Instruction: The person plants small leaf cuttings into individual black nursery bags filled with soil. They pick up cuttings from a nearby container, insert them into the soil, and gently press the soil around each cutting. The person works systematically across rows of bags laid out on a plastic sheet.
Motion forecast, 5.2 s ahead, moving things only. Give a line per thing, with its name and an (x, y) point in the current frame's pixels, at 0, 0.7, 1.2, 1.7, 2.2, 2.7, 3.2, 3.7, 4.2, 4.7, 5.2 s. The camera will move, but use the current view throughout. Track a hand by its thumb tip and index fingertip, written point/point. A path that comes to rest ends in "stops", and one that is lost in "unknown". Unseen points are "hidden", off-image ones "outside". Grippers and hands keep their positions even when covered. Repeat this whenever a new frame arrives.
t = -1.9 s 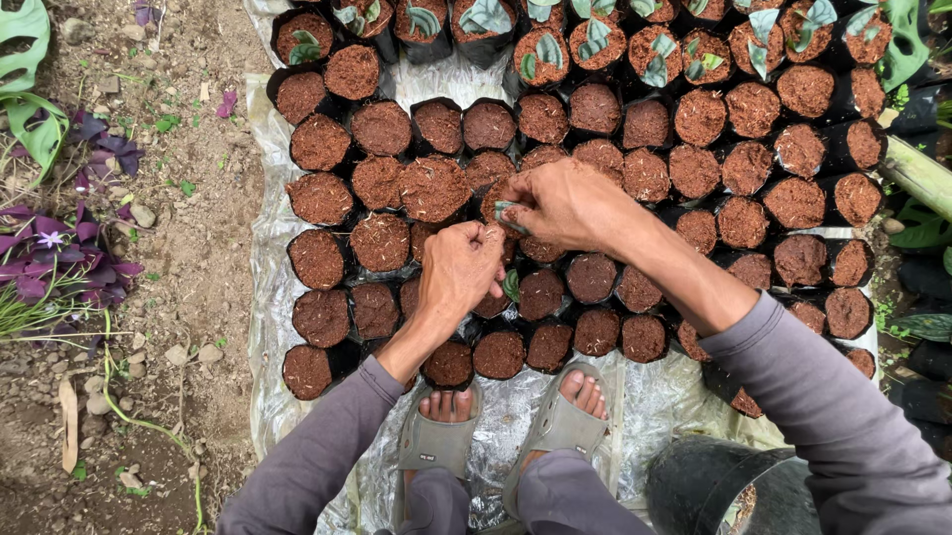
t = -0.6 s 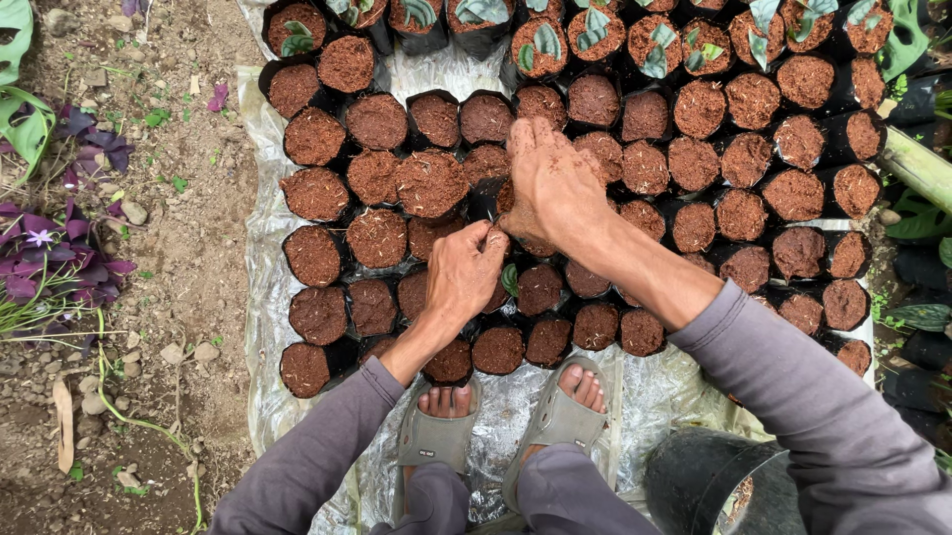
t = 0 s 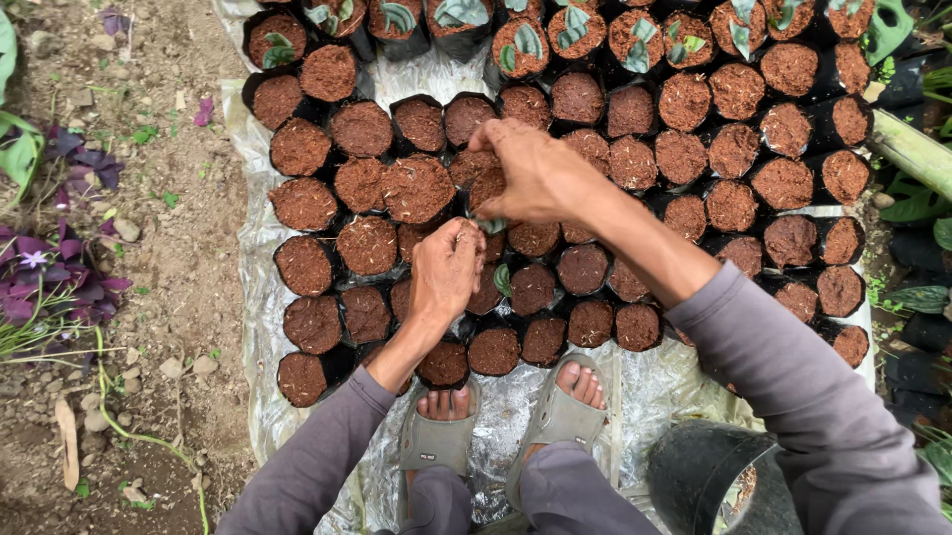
black nursery bag of soil: (488, 193) (481, 191) (504, 199) (504, 199) (504, 199) (501, 193) (495, 197) (499, 222) stops
small green leaf cutting: (501, 279) (501, 279) (502, 273) (558, 271) (492, 203) (510, 217) (526, 230) (540, 241) stops
left hand: (472, 228)/(482, 252) (470, 229)/(479, 247) (461, 232)/(460, 227) (490, 257)/(491, 229) (489, 256)/(492, 227) (484, 267)/(494, 227) (479, 270)/(491, 228) (483, 261)/(495, 227) (507, 264)/(529, 246) (572, 380)/(597, 368) (568, 381)/(589, 372)
right hand: (481, 218)/(482, 144) (478, 220)/(472, 152) (517, 273)/(535, 276) (574, 268)/(567, 258) (507, 200)/(500, 193) (497, 195)/(502, 145) (502, 201)/(501, 174) (612, 225)/(599, 214) (793, 373)/(784, 372) (727, 485)/(770, 452) (721, 492)/(721, 488)

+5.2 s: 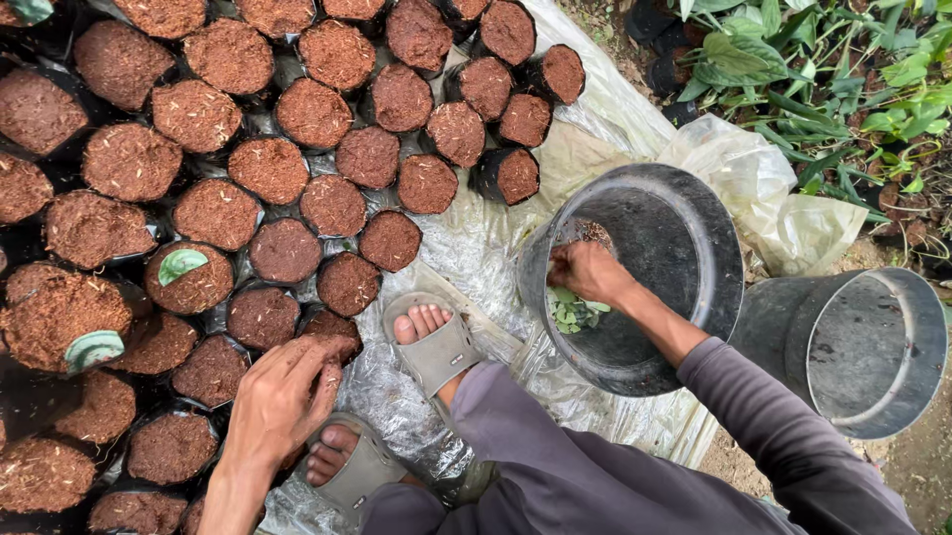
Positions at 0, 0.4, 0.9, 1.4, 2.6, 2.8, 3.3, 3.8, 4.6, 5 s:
bunch of leaf cuttings: hidden hidden hidden (586, 270) (210, 492) (208, 498) (164, 493) (135, 500) (69, 517) (69, 517)
striped leaf cutting: hidden hidden hidden hidden hidden hidden (213, 368) (231, 332) outside outside
left hand: (331, 369)/(339, 343) (327, 368)/(336, 343) (328, 368)/(337, 345) (331, 368)/(339, 347) (184, 447)/(213, 389) (166, 468)/(207, 402) (121, 455)/(177, 404) (207, 429)/(137, 409) (46, 473)/outside (65, 468)/(5, 466)
right hand: (552, 276)/(552, 270) (557, 310)/(556, 244) (560, 310)/(560, 292) (592, 283)/(587, 278) (228, 484)/(193, 465) (221, 472)/(205, 462) (226, 360)/(209, 358) (246, 326)/(234, 325) (13, 312)/outside outside

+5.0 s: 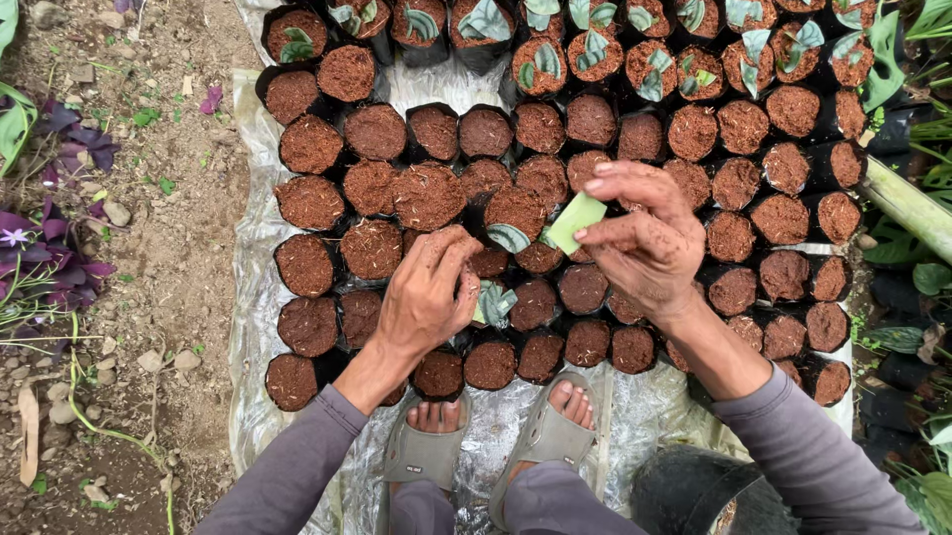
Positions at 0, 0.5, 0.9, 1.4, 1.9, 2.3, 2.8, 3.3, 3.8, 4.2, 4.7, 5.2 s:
black nursery bag of soil: (513, 215) (515, 212) (515, 207) (512, 207) (511, 210) (513, 203) (510, 203) (505, 202) (498, 202) (507, 200) stops
small green leaf cutting: (545, 233) (545, 233) (545, 233) (545, 233) (545, 233) (545, 233) (545, 233) (545, 233) (545, 233) (547, 215) (559, 201) (529, 210)
striped leaf cutting: (574, 221) (530, 189) (528, 190) (517, 182) (519, 180) (521, 179) (515, 178) (513, 181) (520, 187) stops
left hand: (465, 269)/(471, 244) (483, 202)/(476, 176) (495, 188)/(473, 179) (479, 179)/(463, 184) (489, 184)/(470, 185) (490, 175)/(472, 182) (496, 176)/(482, 176) (454, 179)/(460, 177) (467, 176)/(474, 171) (479, 183)/(467, 166) (498, 193)/(502, 160) (484, 191)/(497, 170)
right hand: (571, 232)/(582, 234) (532, 199)/(528, 193) (526, 200)/(526, 190) (525, 191)/(533, 165) (521, 170)/(518, 151) (513, 200)/(510, 177) (515, 189)/(511, 171) (507, 195)/(510, 170) (549, 179)/(524, 143) (558, 228)/(551, 207) (581, 207)/(571, 194) (546, 216)/(530, 203)

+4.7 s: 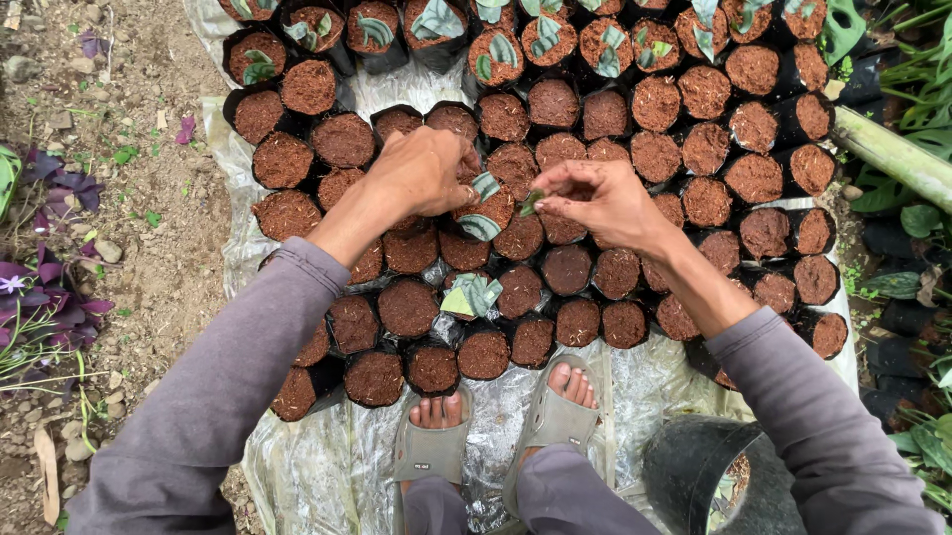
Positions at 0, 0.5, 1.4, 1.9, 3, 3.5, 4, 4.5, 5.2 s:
black nursery bag of soil: (483, 207) (482, 210) (484, 214) (483, 211) (455, 82) (413, 48) (419, 48) (424, 53) (398, 81)
striped leaf cutting: (478, 226) (478, 226) (478, 226) (478, 226) (461, 106) (409, 70) (413, 73) (417, 75) (395, 100)
small green leaf cutting: (530, 202) (501, 214) (500, 227) hidden (484, 95) (429, 57) (429, 61) (434, 65) (410, 91)
striped leaf cutting: (485, 186) (485, 186) (485, 186) (485, 186) (467, 49) (412, 19) (417, 25) (422, 30) (395, 60)
left hand: (469, 201)/(469, 170) (456, 200)/(466, 180) (450, 202)/(450, 194) (451, 199)/(447, 193) (325, 107)/(338, 69) (374, 67)/(376, 44) (378, 77)/(384, 69) (394, 75)/(392, 64) (372, 220)/(334, 191)
right hand: (548, 204)/(537, 192) (516, 216)/(500, 205) (499, 227)/(493, 172) (494, 223)/(493, 190) (512, 81)/(491, 86) (441, 52)/(447, 63) (447, 55)/(456, 62) (472, 56)/(484, 80) (450, 316)/(449, 280)

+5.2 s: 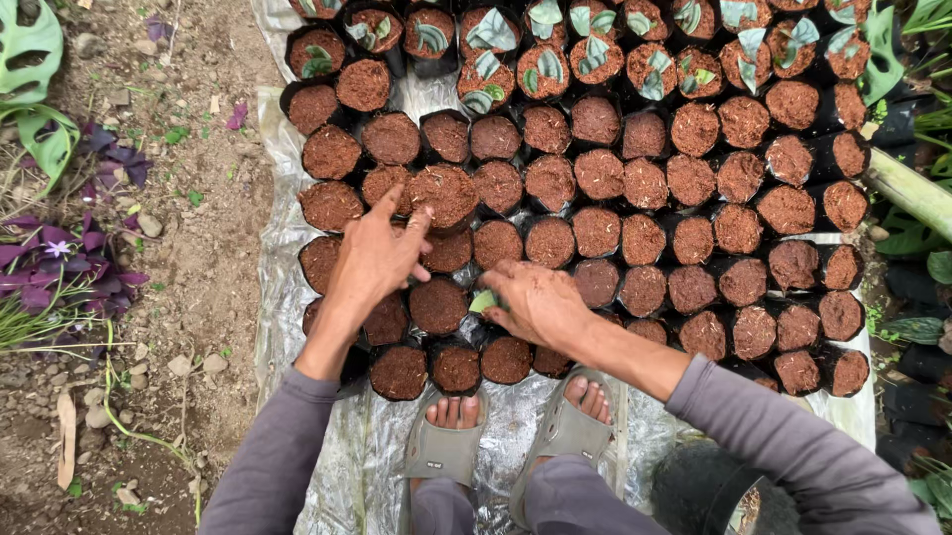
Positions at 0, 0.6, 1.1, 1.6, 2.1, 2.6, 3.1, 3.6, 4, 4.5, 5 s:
striped leaf cutting: hidden (498, 307) (534, 226) (464, 201) (455, 201) (460, 197) (448, 207) (439, 220) stops
left hand: (427, 213)/(391, 185) (425, 197)/(408, 181) (451, 208)/(417, 178) (435, 208)/(424, 171) (433, 222)/(425, 166) (436, 224)/(420, 169) (434, 229)/(417, 173) (426, 225)/(419, 245) (433, 234)/(427, 248) (436, 232)/(429, 245) (404, 210)/(401, 214)
right hand: (487, 315)/(488, 281) (504, 312)/(500, 300) (550, 236)/(545, 219) (482, 204)/(472, 197) (474, 194)/(464, 187) (457, 186)/(452, 183) (465, 202)/(456, 186) (456, 211)/(447, 204) (447, 209)/(449, 129) (443, 224)/(453, 165) (539, 216)/(542, 217)

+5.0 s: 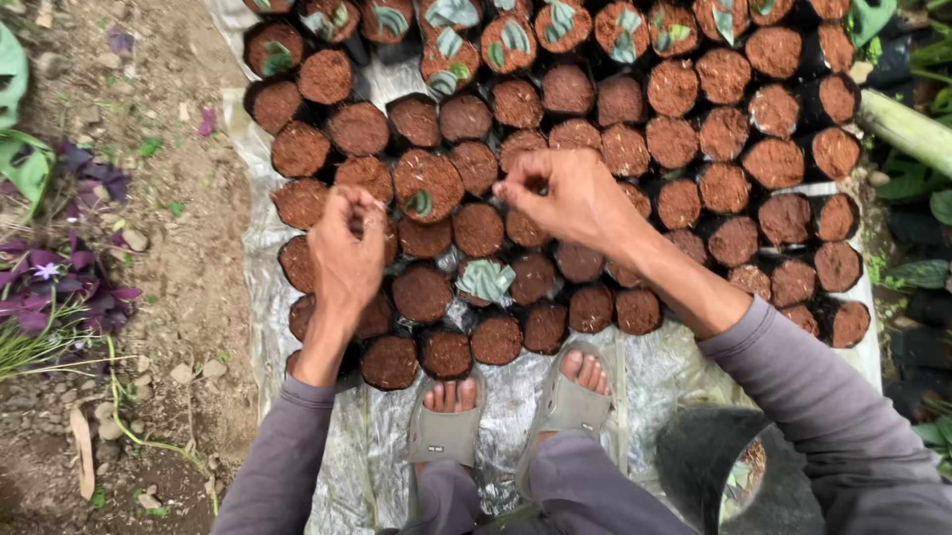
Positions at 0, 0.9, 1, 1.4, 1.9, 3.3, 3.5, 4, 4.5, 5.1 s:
black nursery bag of soil: (427, 186) (419, 191) (418, 195) (420, 205) (422, 205) (419, 203) (421, 204) (419, 206) (422, 205) (383, 140)
striped leaf cutting: (419, 202) (419, 202) (419, 202) (419, 202) (419, 202) (419, 202) (419, 202) (419, 202) (407, 221) (369, 154)
striped leaf cutting: hidden (478, 268) (479, 238) (424, 185) (427, 187) (423, 198) (423, 198) (422, 199) (422, 197) (384, 123)
left hand: (373, 205)/(372, 209) (384, 201)/(371, 182) (394, 208)/(379, 181) (434, 252)/(380, 151) (434, 245)/(385, 153) (428, 245)/(387, 163) (429, 246)/(389, 164) (430, 247)/(388, 167) (427, 247)/(391, 167) (385, 157)/(357, 94)
right hand: (511, 198)/(516, 198) (493, 272)/(492, 271) (497, 243)/(492, 236) (450, 200)/(429, 167) (451, 192)/(439, 161) (443, 224)/(433, 173) (438, 227)/(429, 174) (430, 224)/(430, 179) (430, 217)/(428, 184) (477, 151)/(473, 139)

